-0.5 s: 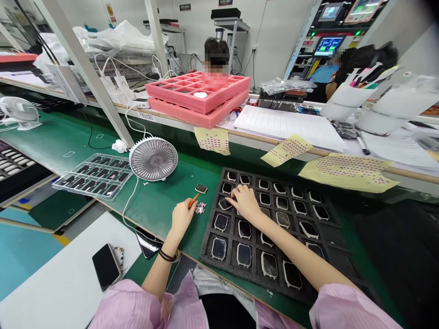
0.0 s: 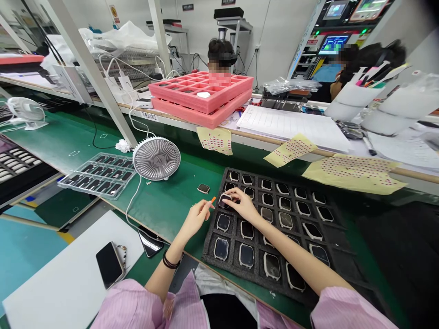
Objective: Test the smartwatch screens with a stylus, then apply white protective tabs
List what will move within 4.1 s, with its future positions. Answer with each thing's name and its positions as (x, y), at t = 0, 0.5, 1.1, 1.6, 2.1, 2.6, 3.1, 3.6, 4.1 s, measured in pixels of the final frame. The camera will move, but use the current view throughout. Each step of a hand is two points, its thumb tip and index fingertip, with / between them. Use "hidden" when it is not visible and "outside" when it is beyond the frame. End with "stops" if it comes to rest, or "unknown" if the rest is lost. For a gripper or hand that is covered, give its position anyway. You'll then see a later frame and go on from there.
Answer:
orange stylus: (211, 202) (225, 205) (226, 204) (208, 194) (195, 201) (216, 198) (218, 200) (241, 208) (241, 210)
silver smartwatch with black screen: (225, 199) (231, 200) (233, 201) (235, 193) (227, 203) stops
left hand: (211, 201)/(213, 210) (226, 203)/(225, 218) (228, 205)/(226, 218) (214, 197)/(209, 207) (198, 204)/(195, 210) (224, 209)/(214, 203) (224, 204)/(221, 203) (243, 208)/(241, 220) (244, 211)/(242, 223)
right hand: (223, 200)/(225, 196) (228, 190)/(226, 195) (228, 191)/(223, 197) (234, 190)/(229, 189) (228, 199)/(225, 196) (243, 204)/(245, 203) (242, 209)/(246, 207) (247, 195)/(243, 198) (246, 197)/(245, 200)

